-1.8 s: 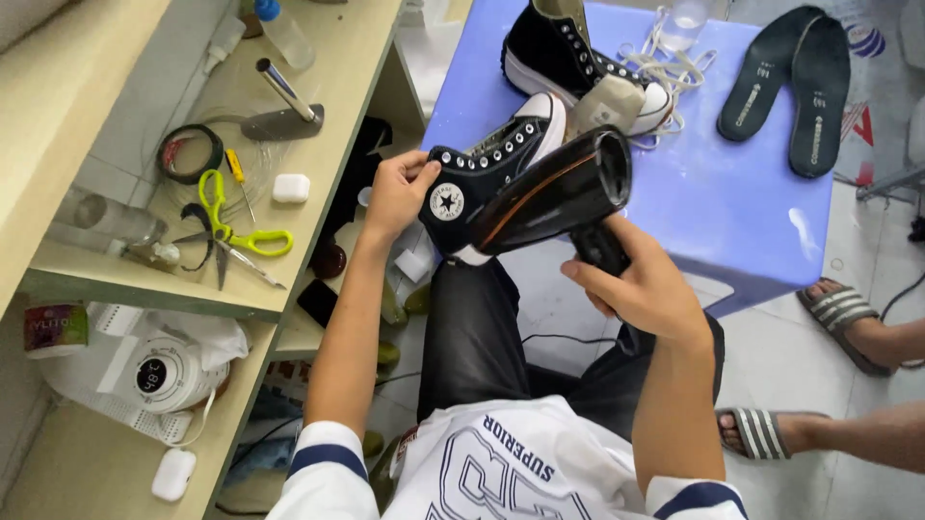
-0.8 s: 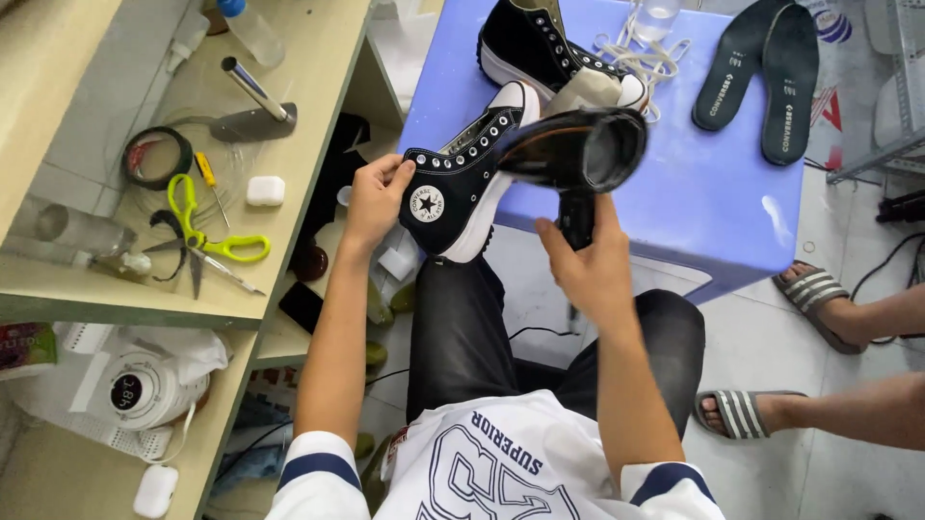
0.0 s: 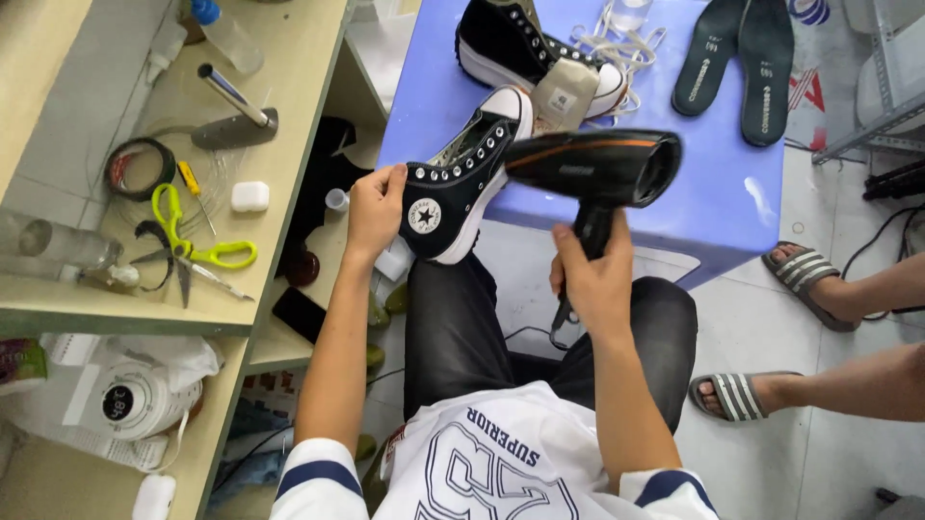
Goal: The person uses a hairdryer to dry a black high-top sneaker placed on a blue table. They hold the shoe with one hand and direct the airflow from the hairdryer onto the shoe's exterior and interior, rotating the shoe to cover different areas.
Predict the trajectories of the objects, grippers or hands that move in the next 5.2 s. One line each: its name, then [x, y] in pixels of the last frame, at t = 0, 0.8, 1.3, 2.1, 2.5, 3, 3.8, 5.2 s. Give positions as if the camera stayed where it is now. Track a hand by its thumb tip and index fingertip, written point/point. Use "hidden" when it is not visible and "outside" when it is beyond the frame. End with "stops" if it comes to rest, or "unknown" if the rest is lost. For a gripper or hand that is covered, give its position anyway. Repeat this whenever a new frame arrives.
black high-top sneaker: [460, 176] [460, 178] [472, 163] [445, 170] [446, 169] [444, 168] [435, 173] [459, 201]
black hairdryer with orange stripe: [596, 170] [554, 180] [625, 161] [561, 136] [533, 156] [512, 164] [518, 139] [525, 154]
left hand: [399, 167]/[406, 198] [405, 174]/[417, 189] [410, 153]/[428, 170] [370, 171]/[388, 185] [373, 165]/[390, 173] [379, 166]/[395, 173] [379, 170]/[390, 165] [401, 219]/[403, 226]
right hand: [561, 227]/[567, 218] [557, 241]/[566, 240] [594, 208]/[599, 200] [555, 214]/[566, 205] [537, 213]/[551, 200] [534, 221]/[543, 214] [518, 208]/[536, 190] [516, 208]/[531, 189]

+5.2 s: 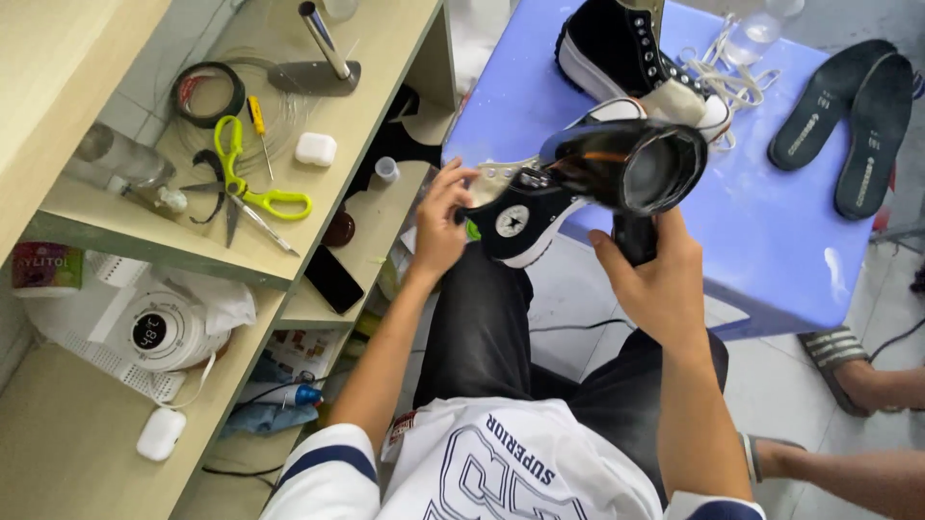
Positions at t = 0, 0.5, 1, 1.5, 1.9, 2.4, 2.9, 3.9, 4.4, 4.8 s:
black high-top sneaker: [532, 199] [561, 209] [586, 191] [574, 190] [556, 187] [552, 190] [568, 192] [564, 186] [572, 192] [574, 191]
black hairdryer with orange stripe: [633, 170] [690, 258] [726, 272] [720, 257] [670, 229] [705, 215] [677, 245] [667, 234] [731, 181] [679, 217]
left hand: [466, 203]/[469, 213] [461, 233]/[473, 188] [503, 161]/[527, 182] [517, 195]/[519, 178] [486, 181]/[483, 165] [486, 178]/[481, 161] [505, 189]/[514, 182] [498, 168]/[522, 163] [504, 163]/[532, 160] [515, 176]/[531, 174]
right hand: [607, 225]/[630, 209] [647, 309]/[668, 291] [668, 314]/[675, 314] [670, 307]/[680, 291] [635, 296]/[652, 274] [662, 275]/[670, 262] [634, 305]/[655, 279] [639, 285]/[662, 257] [681, 249]/[703, 240] [640, 275]/[667, 242]

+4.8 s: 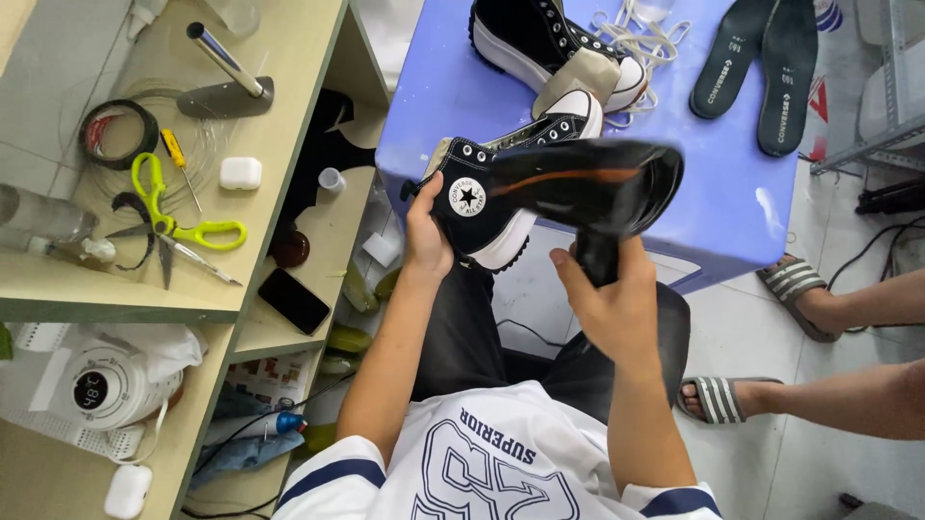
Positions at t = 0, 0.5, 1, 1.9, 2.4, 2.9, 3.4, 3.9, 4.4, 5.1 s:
black high-top sneaker: [503, 176] [509, 178] [506, 167] [497, 168] [497, 165] [494, 155] [497, 164] [514, 173] [513, 182] [509, 175]
black hairdryer with orange stripe: [596, 188] [604, 178] [624, 176] [624, 184] [624, 197] [590, 201] [634, 150] [635, 168] [659, 179] [771, 235]
left hand: [441, 170]/[458, 166] [425, 178]/[462, 168] [418, 181]/[465, 164] [407, 163]/[459, 151] [403, 155]/[457, 145] [401, 150]/[455, 141] [409, 145]/[460, 135] [439, 150]/[483, 144] [470, 145]/[468, 123] [442, 278]/[456, 329]
right hand: [569, 250]/[589, 214] [580, 247]/[589, 229] [596, 234]/[623, 200] [596, 257]/[610, 228] [597, 256]/[620, 213] [573, 256]/[592, 219] [607, 227]/[621, 202] [598, 227]/[621, 189] [626, 241]/[629, 223] [688, 291]/[721, 291]

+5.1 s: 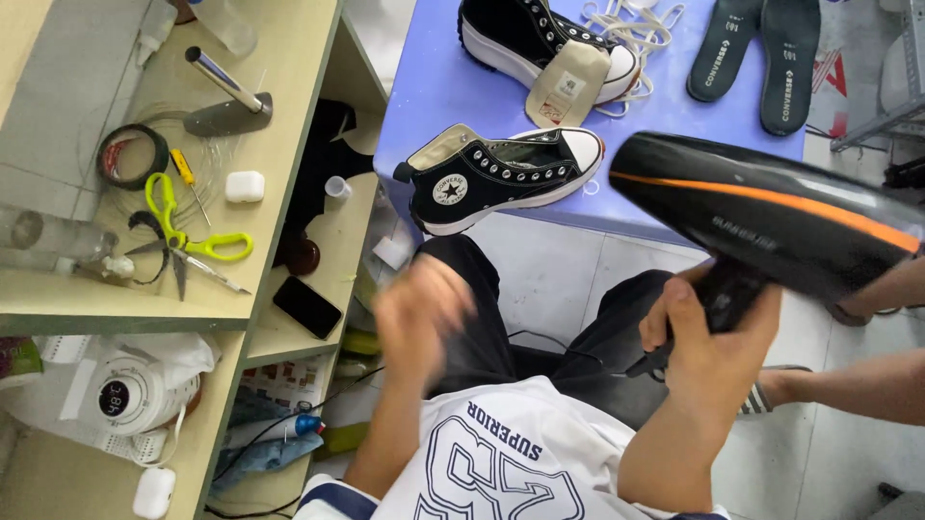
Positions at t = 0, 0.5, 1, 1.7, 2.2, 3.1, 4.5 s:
black high-top sneaker: [499, 178] [499, 178] [499, 178] [499, 178] [489, 186] [468, 184] [450, 194]
black hairdryer with orange stripe: [759, 217] [671, 207] [640, 214] [654, 200] [622, 223] [583, 173] [481, 167]
right hand: [678, 278]/[712, 277] [624, 263]/[646, 237] [602, 266]/[618, 250] [608, 254]/[629, 229] [595, 290]/[619, 233] [566, 252]/[580, 219] [481, 246]/[511, 219]

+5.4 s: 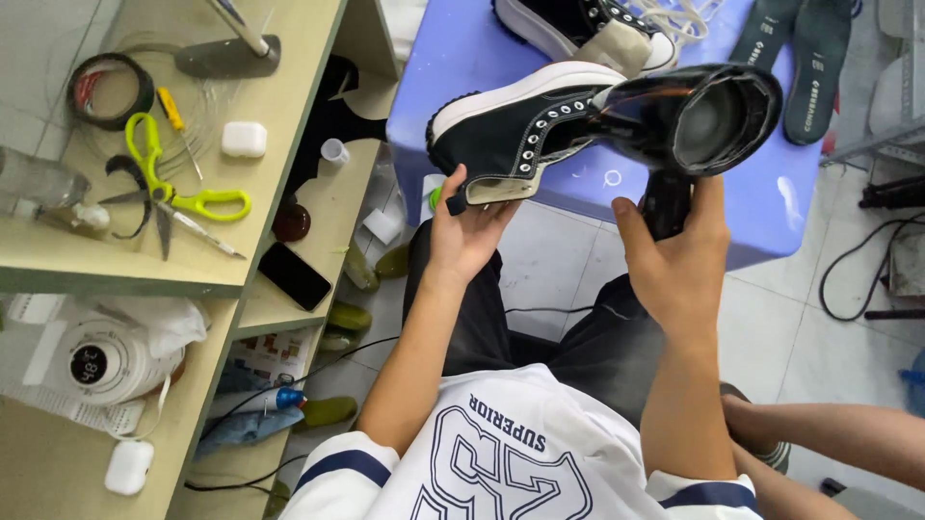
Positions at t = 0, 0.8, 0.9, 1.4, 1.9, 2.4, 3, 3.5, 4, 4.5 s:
black hairdryer with orange stripe: [685, 124] [666, 131] [664, 139] [634, 151] [668, 144] [675, 144] [675, 144] [675, 145] [674, 143] [651, 133]
right hand: [635, 195]/[684, 144] [625, 208]/[644, 194] [627, 206]/[656, 178] [607, 230]/[618, 202] [626, 209]/[645, 201] [629, 206]/[650, 201] [629, 203]/[648, 193] [631, 206]/[649, 191] [632, 209]/[647, 195] [601, 222]/[626, 180]

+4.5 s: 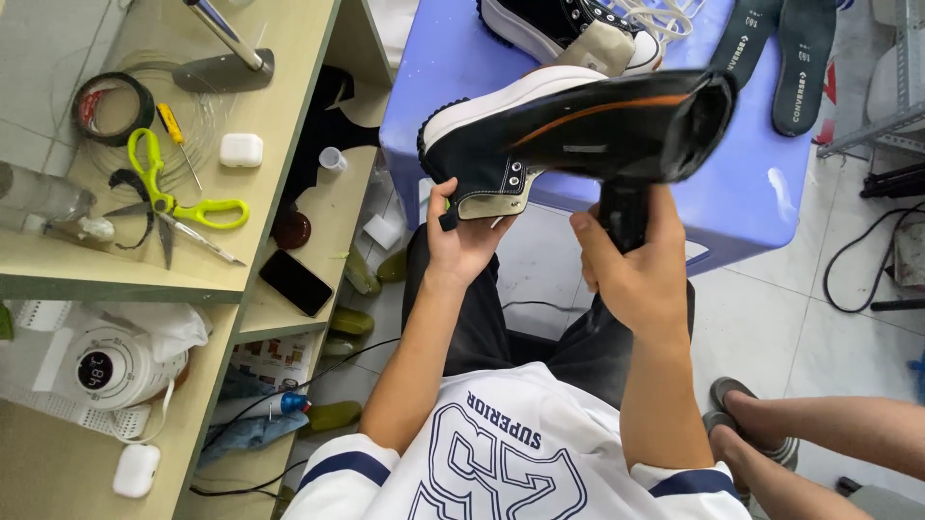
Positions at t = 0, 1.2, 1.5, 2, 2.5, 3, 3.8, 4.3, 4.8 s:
black high-top sneaker: [500, 142] [498, 153] [501, 140] [500, 142] [494, 140] [492, 151] [489, 145] [497, 139] [518, 107]
black hairdryer with orange stripe: [629, 130] [617, 166] [595, 161] [581, 164] [560, 152] [572, 161] [593, 159] [615, 152] [635, 165]
left hand: [457, 178]/[478, 183] [487, 212]/[487, 212] [475, 192]/[491, 188] [472, 188]/[491, 175] [464, 185]/[480, 185] [464, 186]/[481, 182] [462, 179]/[473, 178] [481, 208]/[464, 155] [484, 139]/[481, 127]
right hand: [584, 219]/[606, 177] [584, 231]/[605, 214] [569, 234]/[587, 204] [561, 224]/[587, 174] [553, 232]/[552, 185] [554, 222]/[575, 169] [571, 221]/[593, 186] [601, 231]/[598, 214] [602, 237]/[620, 199]

